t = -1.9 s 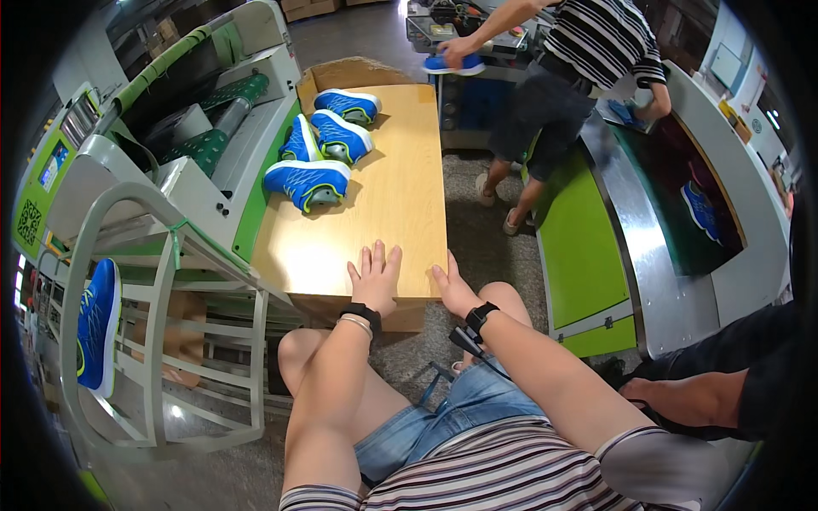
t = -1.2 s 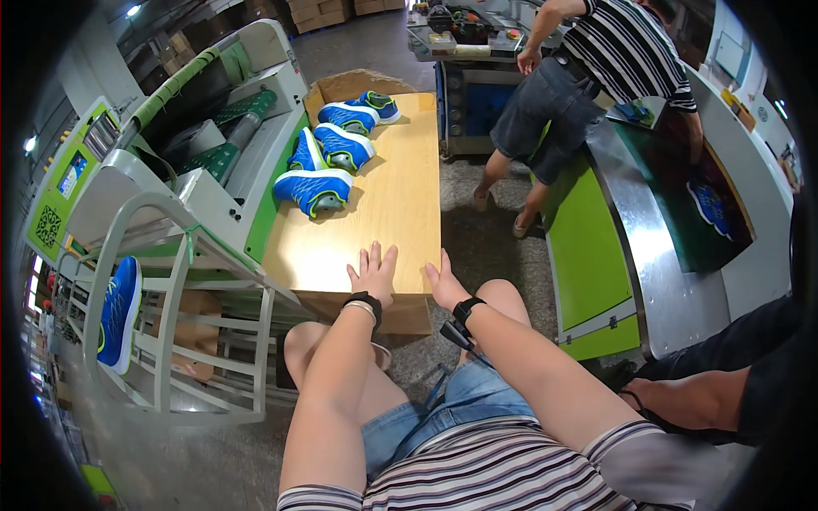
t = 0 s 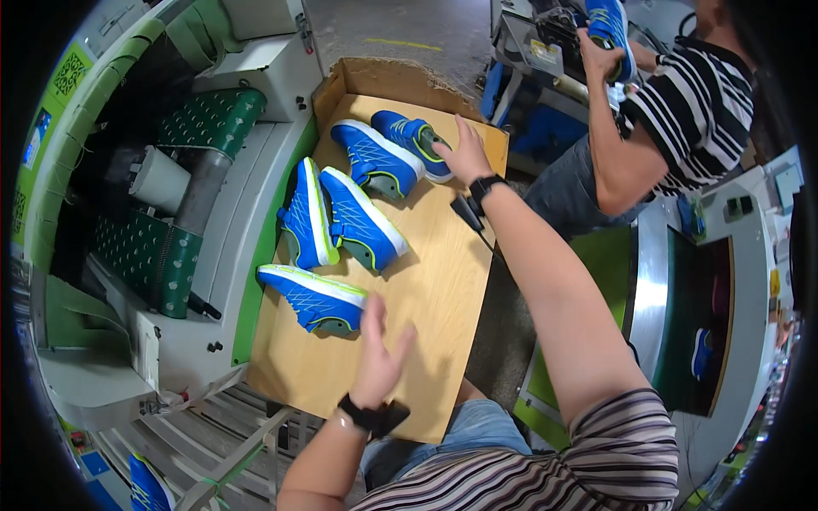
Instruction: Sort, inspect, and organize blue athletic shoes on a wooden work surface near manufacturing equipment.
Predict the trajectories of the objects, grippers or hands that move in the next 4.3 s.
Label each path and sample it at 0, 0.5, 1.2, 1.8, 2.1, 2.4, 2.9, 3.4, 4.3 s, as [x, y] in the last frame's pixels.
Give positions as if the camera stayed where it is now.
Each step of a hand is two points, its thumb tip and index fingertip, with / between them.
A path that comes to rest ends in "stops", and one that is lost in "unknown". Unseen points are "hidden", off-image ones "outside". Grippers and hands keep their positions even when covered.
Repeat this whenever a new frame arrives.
blue athletic shoe: [314, 299] [314, 299] [314, 299] [314, 299] [312, 293] [317, 338] [323, 350] [322, 350] [317, 347]
blue athletic shoe: [307, 215] [307, 215] [307, 215] [307, 215] [307, 215] [307, 215] [304, 201] [353, 308] [344, 312]
blue athletic shoe: [362, 221] [364, 207] [137, 253] [130, 222] stops
blue athletic shoe: [413, 143] [446, 173] [166, 121] [180, 114] stops
left hand: [412, 332]/[375, 297] [372, 221]/[362, 225] [133, 243]/[118, 259] [319, 316]/[332, 318] [319, 314]/[305, 322] [322, 364]/[301, 372] [336, 364]/[295, 353] [341, 360]/[300, 356] [362, 346]/[323, 321]
right hand: [435, 146]/[457, 116] [459, 192]/[471, 173] [184, 126]/[190, 89] [443, 334]/[433, 317] [447, 297]/[438, 279] [351, 261]/[331, 242] [300, 264]/[295, 253] [389, 366]/[360, 314] [382, 161]/[390, 120]

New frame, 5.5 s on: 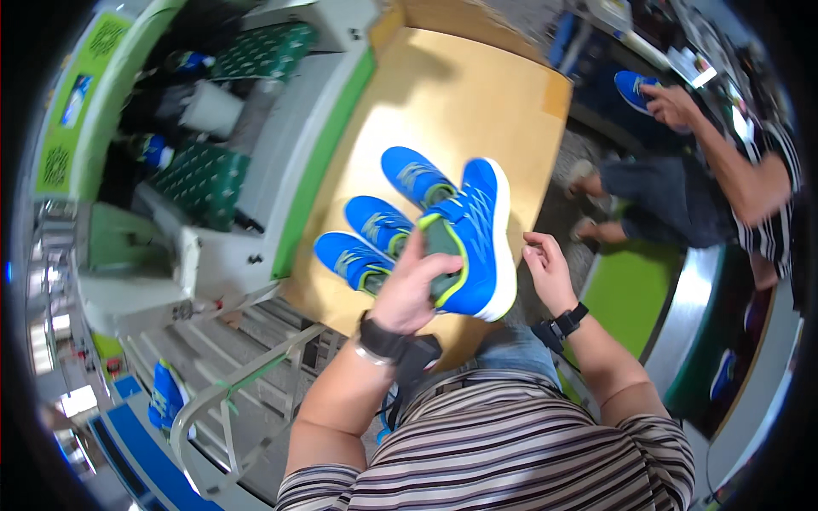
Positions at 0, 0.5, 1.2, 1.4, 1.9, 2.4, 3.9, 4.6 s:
blue athletic shoe: [351, 262] [351, 262] [351, 262] [351, 262] [351, 262] [351, 262] [351, 262] [377, 233]
blue athletic shoe: [419, 179] [413, 197] [235, 58] [238, 67] [238, 67] [238, 67] hidden hidden
blue athletic shoe: [469, 240] [197, 185] [177, 175] stops
blue athletic shoe: [639, 92] [639, 92] [639, 92] [639, 92] [479, 211] [395, 248] [170, 195] [170, 195]
blue athletic shoe: hidden hidden hidden hidden [396, 132] [396, 132] [396, 132] [388, 231]
left hand: [459, 262]/[449, 215] [183, 160]/[156, 182] [391, 272]/[353, 255] [393, 274]/[355, 257] [400, 267]/[354, 243] [440, 278]/[393, 225] [257, 213]/[207, 215] [420, 264]/[391, 244]
right hand: [525, 251]/[525, 238] [442, 228]/[450, 193] [240, 50]/[239, 28] [273, 64]/[276, 25] [498, 253]/[517, 182] [493, 248]/[478, 203] [346, 87]/[376, 44] [446, 242]/[443, 183]

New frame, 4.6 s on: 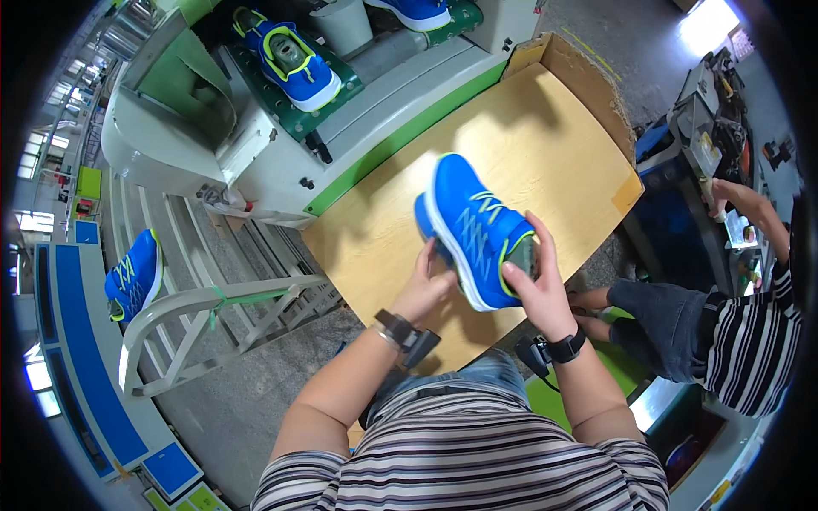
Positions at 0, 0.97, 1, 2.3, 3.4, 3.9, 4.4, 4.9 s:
blue athletic shoe: [428, 222] [397, 254] [395, 253] [311, 90] [266, 59] stops
blue athletic shoe: [477, 233] [458, 241] [457, 242] [437, 1] outside stops
blue-framed stool with wooden seat: [336, 397] [336, 397] [336, 397] [336, 397] hidden hidden [388, 428] [393, 423]
left hand: [455, 272]/[432, 239] [405, 272]/[369, 238] [398, 266]/[368, 232] [346, 96]/[271, 87] [412, 312]/[387, 262] [414, 288]/[397, 241] [432, 279]/[414, 232] [424, 281]/[407, 228]
right hand: [506, 267]/[526, 217] [467, 281]/[488, 242] [467, 281]/[488, 242] [449, 6]/outside [470, 323]/[481, 278] [489, 360]/[495, 357] [407, 409]/[404, 414] [395, 405]/[401, 408]

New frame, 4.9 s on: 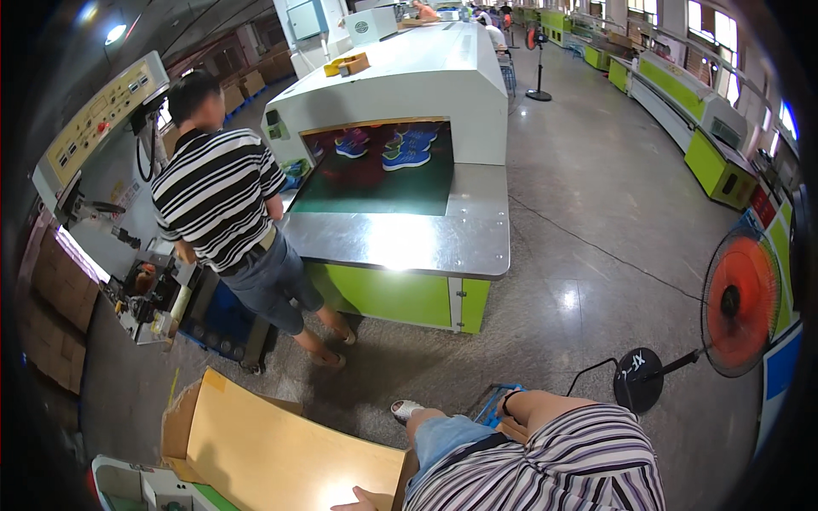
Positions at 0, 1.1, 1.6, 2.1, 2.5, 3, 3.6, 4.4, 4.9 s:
left hand: [353, 485]/[332, 510] [382, 489]/outside [437, 501]/outside [507, 420]/[509, 413] [502, 430]/[505, 422] outside outside [319, 503]/[315, 498] outside/[316, 509]
right hand: [498, 417]/[501, 406] [445, 367]/[446, 364] [305, 352]/[303, 352] [305, 438]/[281, 436] [307, 440]/[283, 438] [308, 449]/[282, 447] [311, 453]/[286, 452] [316, 446]/[292, 445] unknown

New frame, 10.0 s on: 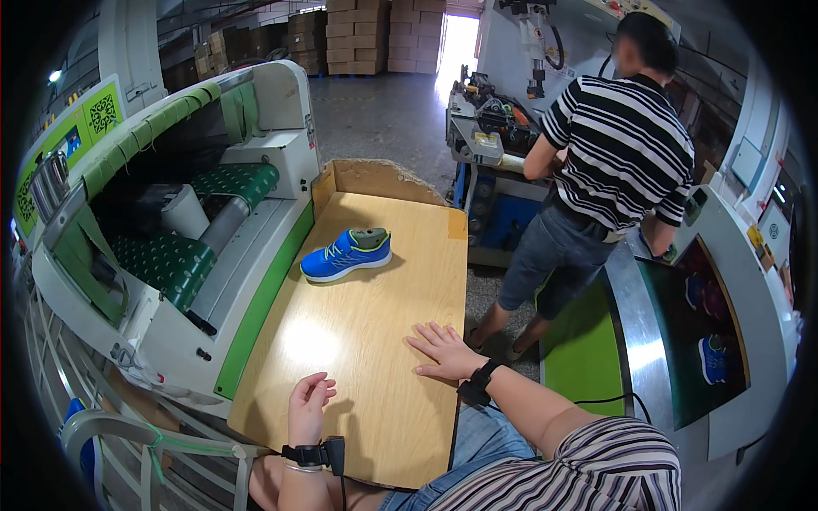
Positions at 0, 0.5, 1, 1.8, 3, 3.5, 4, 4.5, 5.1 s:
blue athletic shoe: [346, 255] [346, 255] [341, 259] [332, 373] [331, 373] [333, 372] [335, 387] stops
blue athletic shoe: hidden [300, 280] [300, 280] [300, 280] [300, 280] [300, 280] [300, 280] [349, 282] [360, 338]
left hand: [322, 383]/[324, 376] [322, 384]/[325, 376] [327, 384]/[330, 377] [327, 384]/[310, 366] unknown

